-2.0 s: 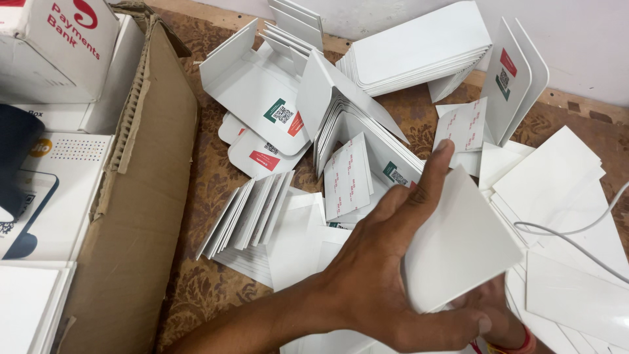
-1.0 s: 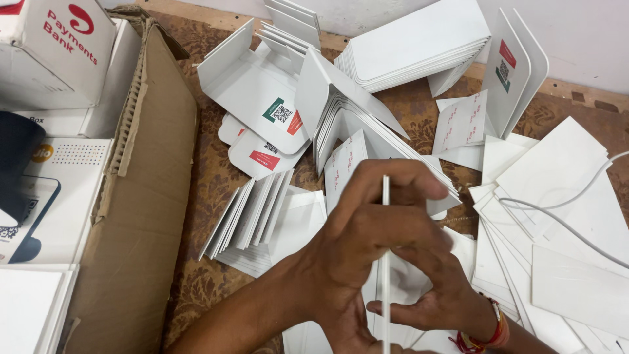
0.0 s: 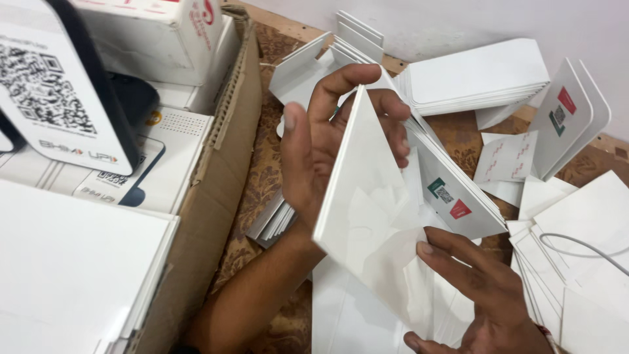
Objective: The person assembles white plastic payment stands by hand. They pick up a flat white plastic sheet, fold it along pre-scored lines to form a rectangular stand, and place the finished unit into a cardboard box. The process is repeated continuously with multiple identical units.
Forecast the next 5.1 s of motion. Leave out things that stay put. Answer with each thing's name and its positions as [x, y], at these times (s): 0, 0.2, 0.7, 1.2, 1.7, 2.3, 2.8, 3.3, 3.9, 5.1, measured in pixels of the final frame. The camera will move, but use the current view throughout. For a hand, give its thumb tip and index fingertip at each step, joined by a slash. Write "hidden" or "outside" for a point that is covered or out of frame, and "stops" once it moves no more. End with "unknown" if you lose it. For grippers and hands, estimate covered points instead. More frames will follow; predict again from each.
glossy white rectangular plastic sheet: [374, 211] [271, 226] [144, 220] [70, 213] [70, 216] [78, 248] stops
glossy white rectangular plastic sheet: hidden hidden hidden hidden hidden [375, 305] [375, 305] [375, 305] [436, 308] [409, 205]
left hand: [290, 109]/[375, 81] [304, 81]/[352, 87] [305, 69]/[328, 77] [332, 77]/[349, 83] [346, 82]/[363, 86] [347, 82]/[365, 93] [426, 127]/[429, 134] [486, 209]/[482, 198] [503, 243]/[492, 208] [464, 135]/[462, 154]
right hand: [409, 335]/[420, 248] [341, 334]/[350, 247] outside/[46, 258] outside outside [277, 321]/[286, 262] [452, 307]/[454, 269] [428, 310]/[431, 251] [495, 275]/[483, 257] [403, 295]/[417, 244]

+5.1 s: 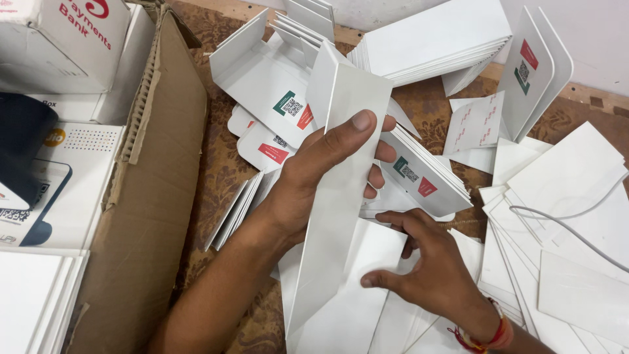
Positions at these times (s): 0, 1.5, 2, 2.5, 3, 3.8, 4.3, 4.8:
glossy white rectangular plastic sheet: [339, 197] [411, 265] [407, 250] [412, 232] [358, 182] [419, 219] [385, 217] [386, 227]
left hand: [365, 117]/[391, 130] [485, 277]/[462, 198] [483, 233]/[378, 134] [462, 222]/[391, 103] [327, 114]/[269, 42] [382, 151]/[327, 86] [413, 194]/[363, 81] [409, 215]/[368, 91]
right hand: [363, 282]/[375, 226] [449, 219]/[459, 180] [453, 244]/[438, 187] [422, 323]/[404, 222] [511, 336]/[430, 224] [486, 308]/[494, 282] [419, 340]/[408, 275] [410, 343]/[394, 261]

